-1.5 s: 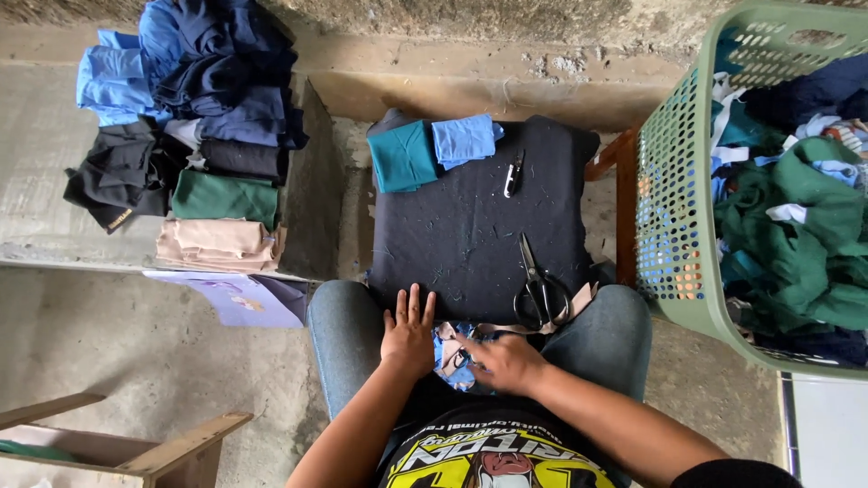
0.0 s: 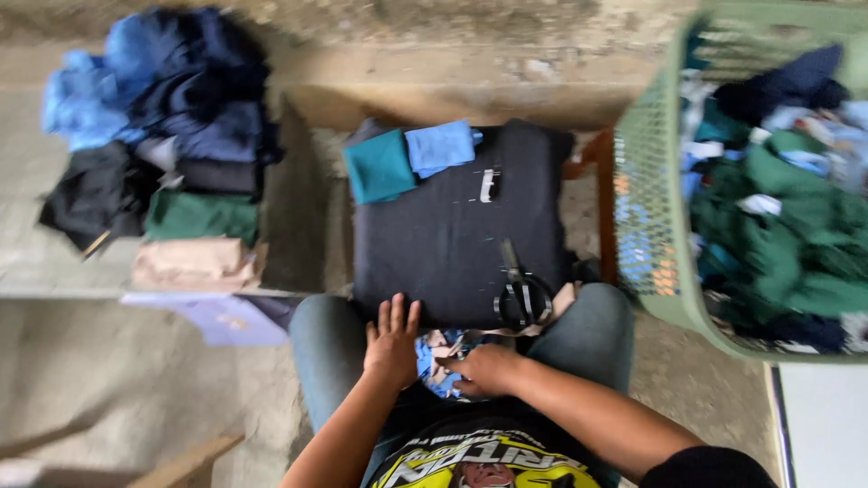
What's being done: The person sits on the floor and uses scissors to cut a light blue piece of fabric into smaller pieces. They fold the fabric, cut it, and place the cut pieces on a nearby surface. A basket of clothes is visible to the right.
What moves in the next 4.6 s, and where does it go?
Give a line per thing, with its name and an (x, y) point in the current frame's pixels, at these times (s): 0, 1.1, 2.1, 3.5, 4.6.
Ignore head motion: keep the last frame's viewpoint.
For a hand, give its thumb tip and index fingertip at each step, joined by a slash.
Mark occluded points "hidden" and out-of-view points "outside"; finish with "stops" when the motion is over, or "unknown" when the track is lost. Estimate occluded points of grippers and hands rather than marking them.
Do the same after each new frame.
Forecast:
rectangular light blue fabric piece: hidden (685, 174) (724, 185) (580, 306) (490, 314)
long irregular light blue fabric scrap: hidden hidden (739, 189) (719, 253) (540, 279)
left hand: (407, 352)/(414, 303) (388, 331)/(405, 308) (417, 361)/(417, 304) (560, 351)/(560, 315) (484, 349)/(473, 352)
right hand: (448, 383)/(450, 368) (710, 194)/(693, 203) (740, 188)/(726, 207) (646, 295)/(610, 284) (501, 302)/(504, 313)

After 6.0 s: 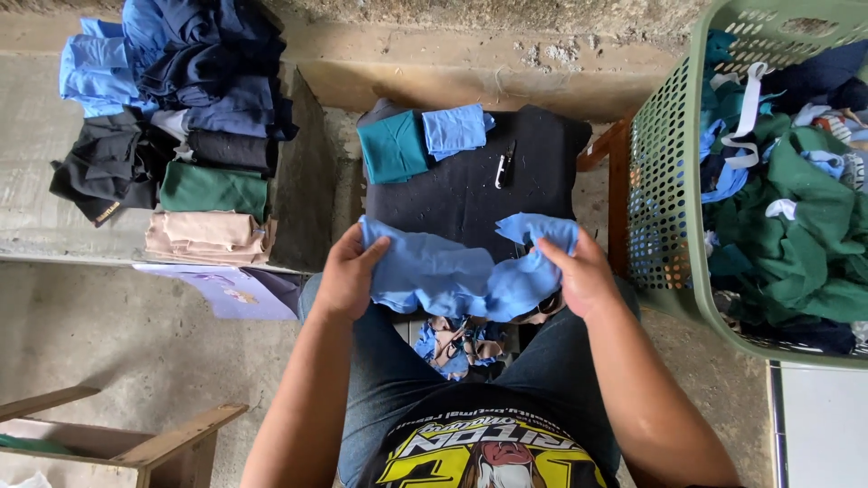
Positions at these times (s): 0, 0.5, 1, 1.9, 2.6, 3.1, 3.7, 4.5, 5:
rectangular light blue fabric piece: (423, 271) (417, 270) (445, 265) (463, 252) (464, 163) (449, 244) (449, 249) stops
long irregular light blue fabric scrap: (526, 268) (645, 212) (833, 229) (774, 198) stops
left hand: (387, 240)/(387, 240) (395, 249)/(397, 247) (420, 255)/(421, 238) (407, 240)/(402, 210) (405, 178)/(411, 164) (419, 290)/(407, 271) (412, 299)/(405, 283) (409, 310)/(404, 292) (406, 312)/(403, 296)
right hand: (533, 244)/(546, 232) (652, 181)/(660, 160) outside (519, 242)/(538, 194) (516, 170)/(523, 146) (483, 275)/(501, 269) (492, 301)/(500, 295) (494, 301)/(496, 303) (493, 303)/(497, 304)

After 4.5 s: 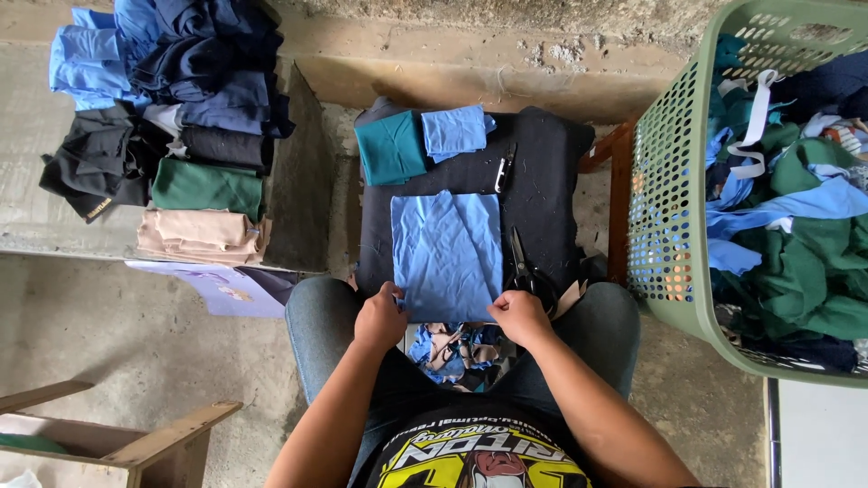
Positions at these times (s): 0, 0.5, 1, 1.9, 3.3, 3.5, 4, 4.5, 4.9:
rectangular light blue fabric piece: (446, 258) (447, 259) (448, 259) (448, 259) (450, 267) (442, 275) (452, 350) (458, 368) (454, 288)
left hand: (403, 316)/(399, 298) (401, 319)/(399, 301) (398, 321)/(393, 303) (410, 317)/(389, 308) (457, 349)/(459, 325) (443, 333)/(429, 304) (443, 338)/(449, 326) (412, 351)/(421, 348) (417, 255)/(414, 250)
right hand: (490, 309)/(493, 310) (490, 311)/(493, 311) (491, 311)/(493, 311) (519, 296)/(535, 279) (478, 283)/(477, 305) (466, 305)/(473, 324) (488, 346)/(487, 344) (515, 353)/(510, 356) (493, 264)/(491, 252)

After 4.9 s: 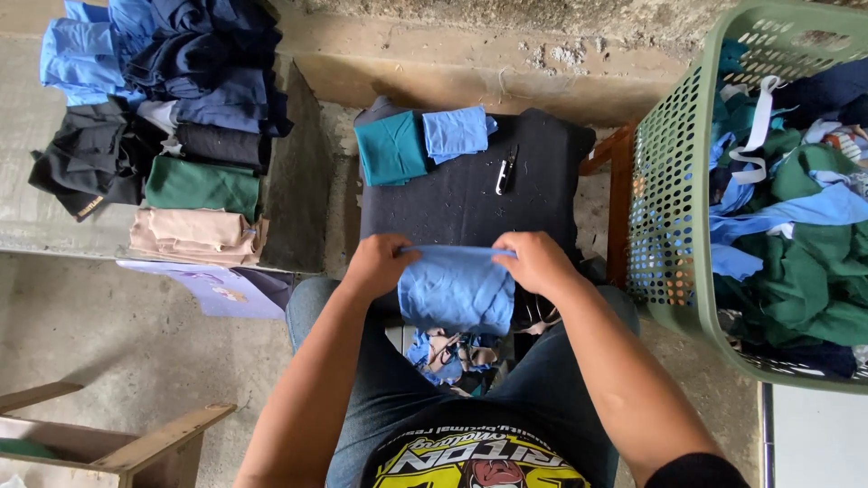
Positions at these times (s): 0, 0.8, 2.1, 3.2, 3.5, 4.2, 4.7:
left hand: (418, 256)/(415, 251) (412, 297)/(393, 281) (401, 298)/(395, 292) (447, 301)/(432, 268) (465, 281)/(459, 245) (425, 259)/(397, 230) (420, 305)/(394, 267)
right hand: (495, 265)/(493, 253) (514, 293)/(523, 281) (486, 285)/(500, 282) (524, 299)/(537, 286) (472, 280)/(475, 248) (457, 279)/(472, 237) (492, 278)/(496, 248)

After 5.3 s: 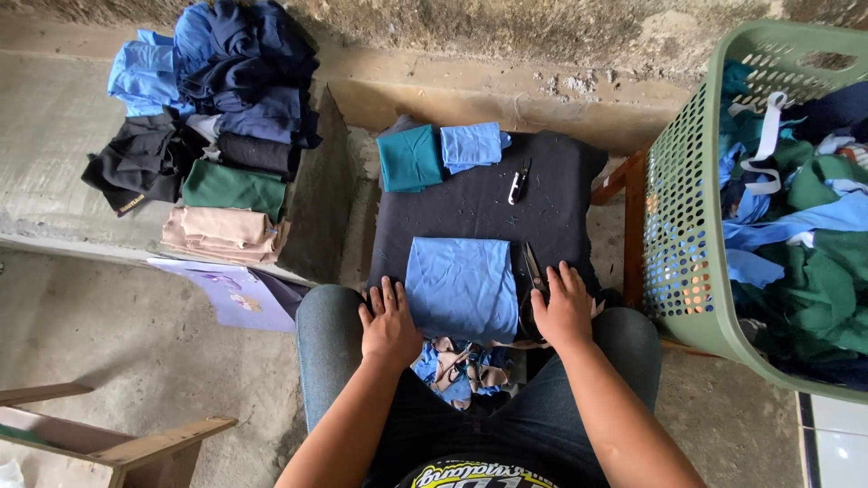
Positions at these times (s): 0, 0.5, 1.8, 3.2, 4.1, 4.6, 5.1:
black-handled scissors: (537, 282) (537, 282) (559, 292) (559, 285) stops
right hand: (534, 294)/(549, 271) (534, 294)/(549, 272) (552, 297)/(564, 303) (548, 285)/(563, 294) (545, 289)/(560, 296) (545, 285)/(559, 291) (541, 284)/(557, 289)

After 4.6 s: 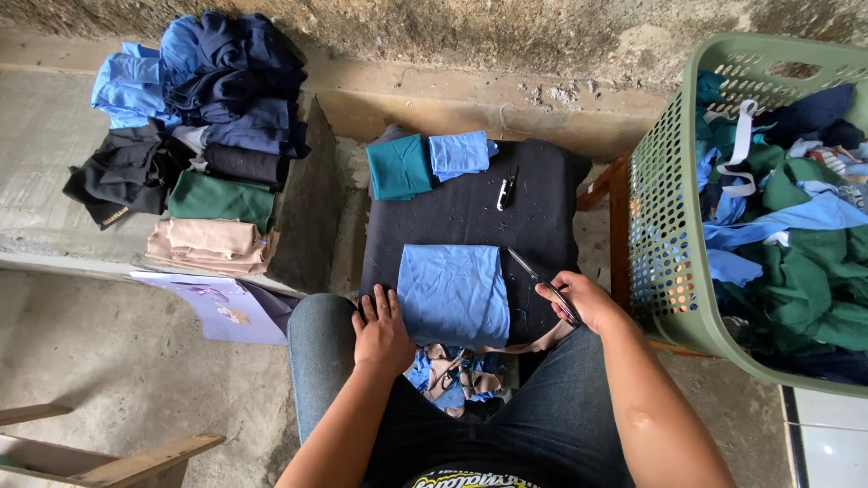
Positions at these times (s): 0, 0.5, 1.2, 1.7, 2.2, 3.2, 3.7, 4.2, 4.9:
black-handled scissors: (547, 285) (543, 286) (549, 284) (588, 273) (551, 278) (548, 267) (515, 252) (484, 241) (484, 270)
rectangular light blue fabric piece: (453, 294) (453, 294) (453, 294) (453, 294) (453, 294) (453, 294) (454, 295) (453, 293) (467, 305)
left hand: (409, 340)/(389, 294) (409, 342)/(389, 294) (409, 342)/(390, 295) (407, 339)/(386, 296) (405, 341)/(382, 299) (411, 336)/(403, 299) (416, 270)/(395, 255) (419, 255)/(409, 253) (450, 287)/(456, 283)
right hand: (535, 289)/(548, 295) (531, 288)/(546, 292) (537, 291)/(552, 293) (571, 265)/(586, 279) (535, 287)/(568, 281) (539, 286)/(564, 268) (501, 267)/(520, 250) (487, 255)/(488, 237) (475, 302)/(490, 267)

